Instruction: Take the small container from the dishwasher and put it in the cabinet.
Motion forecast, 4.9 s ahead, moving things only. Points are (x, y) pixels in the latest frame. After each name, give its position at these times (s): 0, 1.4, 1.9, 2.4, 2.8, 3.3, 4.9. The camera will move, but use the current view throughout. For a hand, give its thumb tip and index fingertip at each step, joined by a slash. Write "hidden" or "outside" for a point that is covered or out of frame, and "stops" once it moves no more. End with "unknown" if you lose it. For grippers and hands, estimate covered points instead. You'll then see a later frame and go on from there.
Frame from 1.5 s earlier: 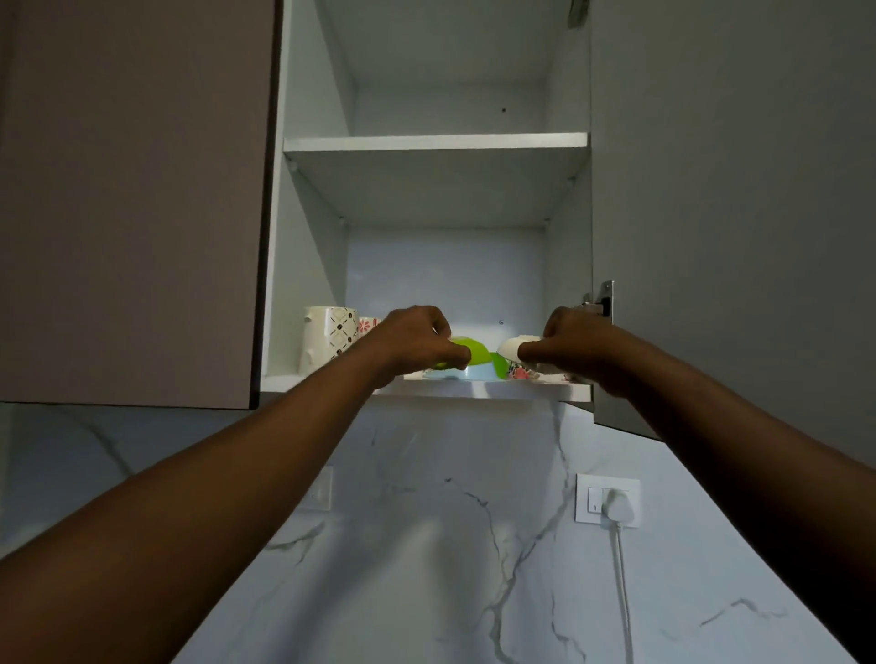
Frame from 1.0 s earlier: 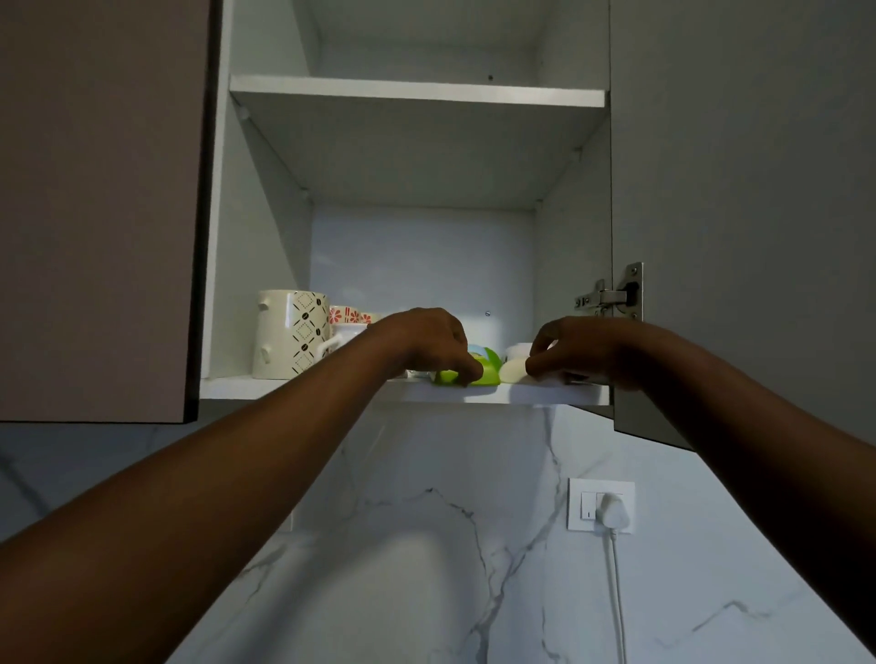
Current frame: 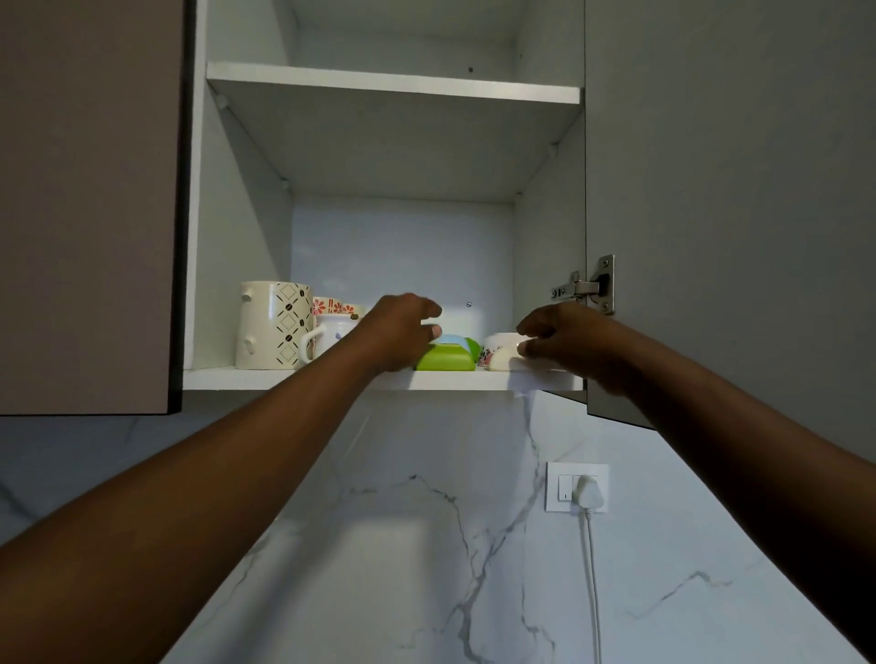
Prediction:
small cream container: (512, 357) (557, 368) (557, 368) (557, 368) hidden hidden hidden
cabinet door with taped drawing: (736, 199) (736, 199) (736, 199) (789, 114) (576, 77) (434, 100) (438, 204)
left hand: (440, 324)/(437, 302) outside outside unknown
right hand: (520, 348)/(517, 330) (865, 377)/(747, 311) unknown

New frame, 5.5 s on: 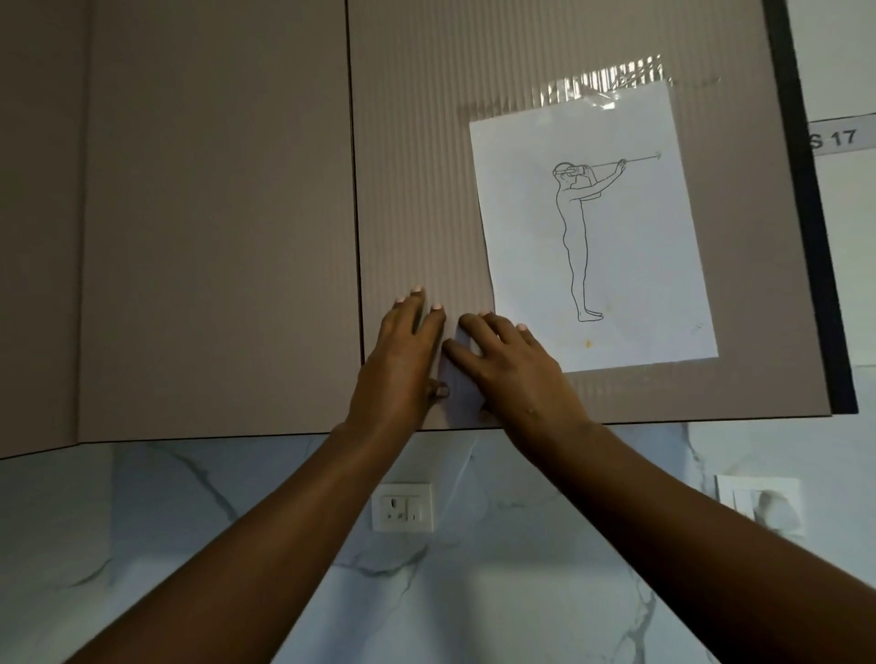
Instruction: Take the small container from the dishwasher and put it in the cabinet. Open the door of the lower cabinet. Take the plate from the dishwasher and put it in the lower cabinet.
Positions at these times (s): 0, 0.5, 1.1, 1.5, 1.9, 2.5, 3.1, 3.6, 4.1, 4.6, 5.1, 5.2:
cabinet door with taped drawing: (582, 219) (564, 226) (564, 226) hidden hidden hidden hidden hidden hidden hidden hidden hidden
left hand: (454, 370)/(438, 292) (433, 403)/(439, 353) outside unknown
right hand: (490, 419)/(457, 346) (499, 455)/(470, 400) outside unknown

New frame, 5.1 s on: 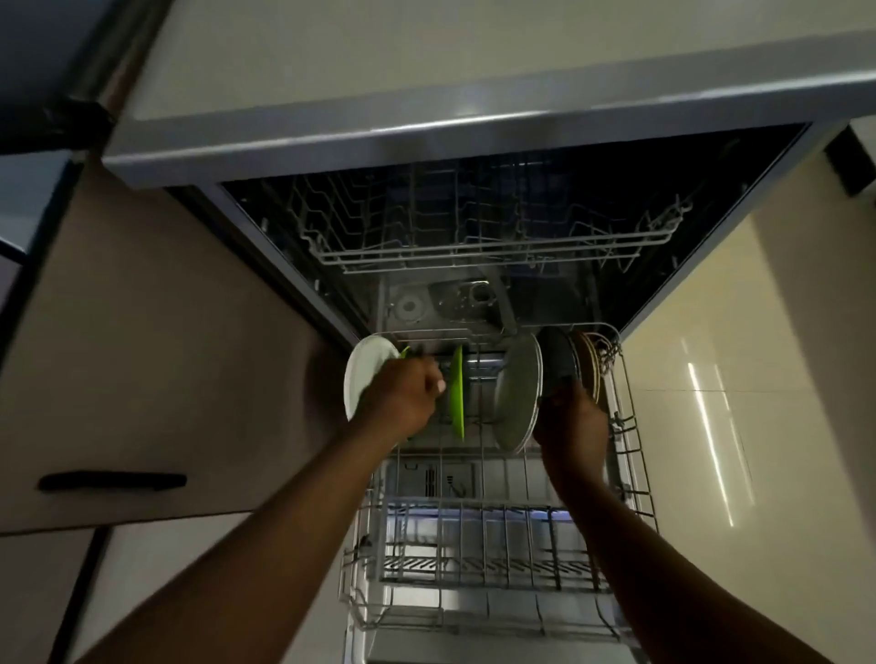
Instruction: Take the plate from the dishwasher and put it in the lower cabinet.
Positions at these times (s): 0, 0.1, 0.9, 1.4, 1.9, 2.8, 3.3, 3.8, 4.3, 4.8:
off-white plate: (517, 392) (517, 392) (517, 398) (447, 425) (443, 426) hidden hidden hidden hidden hidden
dark gray speckled plate: (557, 367) (557, 367) (552, 379) (549, 386) (565, 369) (482, 402) (466, 400) (413, 410) hidden hidden
tan speckled plate: (589, 364) (589, 364) (589, 364) (589, 364) (589, 364) (573, 365) (600, 355) (499, 418) (447, 440) (425, 500)
left hand: (436, 386)/(441, 393) (450, 409)/(457, 415) (408, 391)/(447, 404) (379, 405)/(386, 396) (382, 408)/(387, 400) (424, 377)/(420, 376) (412, 380)/(401, 373) (391, 393)/(413, 386) (384, 424)/(386, 415) (350, 470)/(359, 466)
right hand: (545, 405)/(549, 389) (557, 410)/(567, 396) (582, 367)/(566, 368) (574, 378)/(594, 353) (589, 347)/(600, 332) (577, 376)/(585, 359) (632, 348)/(640, 325) (573, 381)/(565, 361) (495, 375)/(493, 341) (350, 403)/(334, 409)

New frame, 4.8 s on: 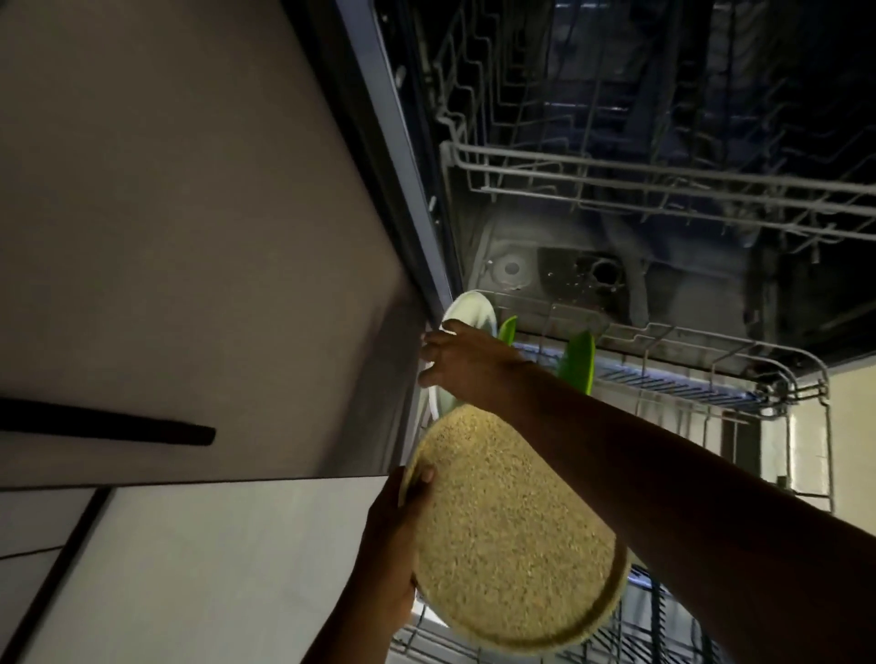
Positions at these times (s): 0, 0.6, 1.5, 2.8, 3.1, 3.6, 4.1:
tan speckled plate: (517, 527) (523, 562) hidden hidden hidden hidden hidden
white plate: (465, 318) (504, 299) (599, 602) hidden hidden (6, 231) (266, 184)
left hand: (438, 466)/(444, 460) (436, 504)/(443, 499) (388, 520)/(420, 470) unknown
right hand: (443, 371)/(419, 372) (623, 205)/(592, 165) (844, 399)/(787, 272) unknown

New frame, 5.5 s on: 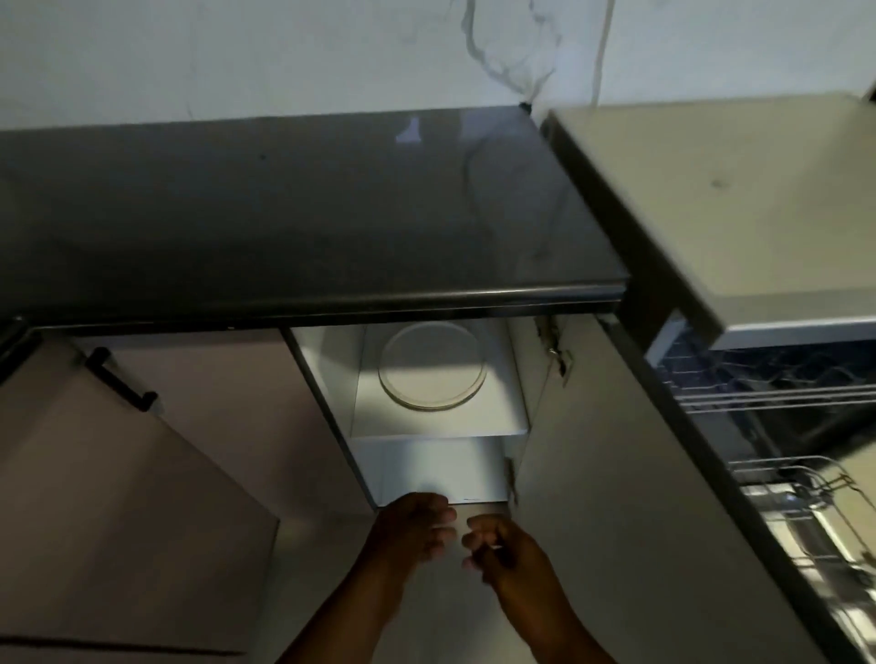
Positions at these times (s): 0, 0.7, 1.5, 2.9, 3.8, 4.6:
green plastic plate: (677, 547) (677, 547) (677, 547) (668, 608) (868, 590) hidden
green plastic plate: (745, 547) (745, 547) (745, 547) (722, 536) outside hidden
left hand: (441, 506)/(448, 505) outside outside (638, 595)/(628, 587) (839, 540)/(828, 547) unknown
right hand: (474, 543)/(466, 537) outside (724, 598)/(721, 581) (738, 564)/(714, 572) outside unknown

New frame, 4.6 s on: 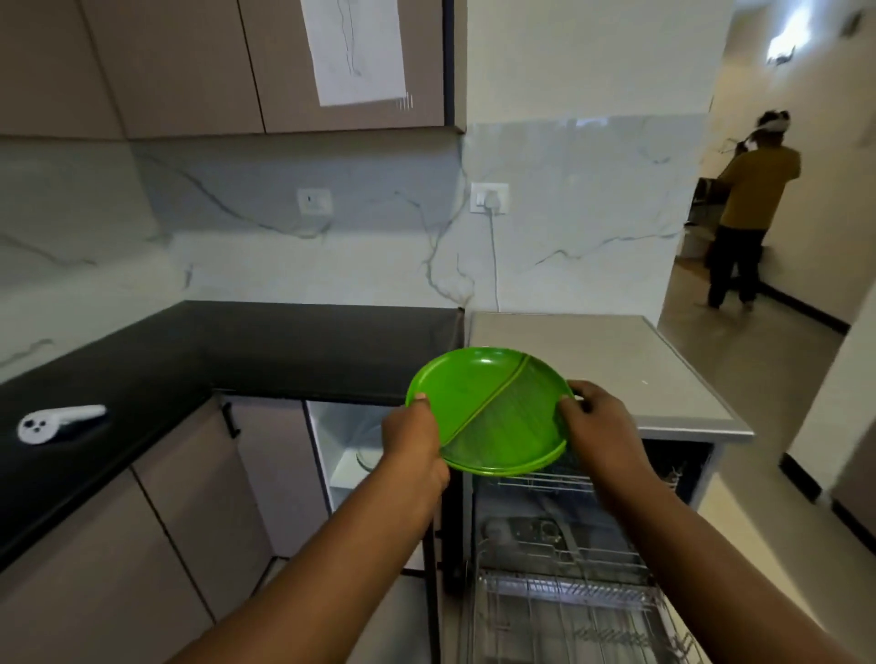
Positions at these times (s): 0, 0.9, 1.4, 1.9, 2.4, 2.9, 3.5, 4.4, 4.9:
cabinet door with black handle: (433, 582) (433, 582) (433, 582) (433, 582) (433, 582) (433, 582) (432, 527) (374, 473) (382, 483)
green plastic plate: (490, 412) (312, 492) (376, 471) (381, 446) (377, 436) (377, 436) (377, 436) hidden hidden
green plastic plate: (490, 409) (305, 483) (372, 466) (380, 444) (377, 435) (377, 435) (377, 435) hidden hidden
left hand: (427, 397)/(435, 398) (277, 475)/(281, 476) (329, 473)/(333, 470) (333, 470)/(339, 471) (330, 474)/(335, 475) (333, 483)/(339, 482) (325, 513)/(332, 514) (298, 445)/(282, 450) (315, 443)/(313, 447)
right hand: (562, 398)/(553, 387) (335, 513)/(340, 512) (380, 494)/(381, 495) (389, 460)/(390, 457) (383, 467)/(382, 460) (387, 459)/(386, 447) (427, 491)/(424, 486) (319, 464)/(318, 454) (376, 456)/(337, 431)

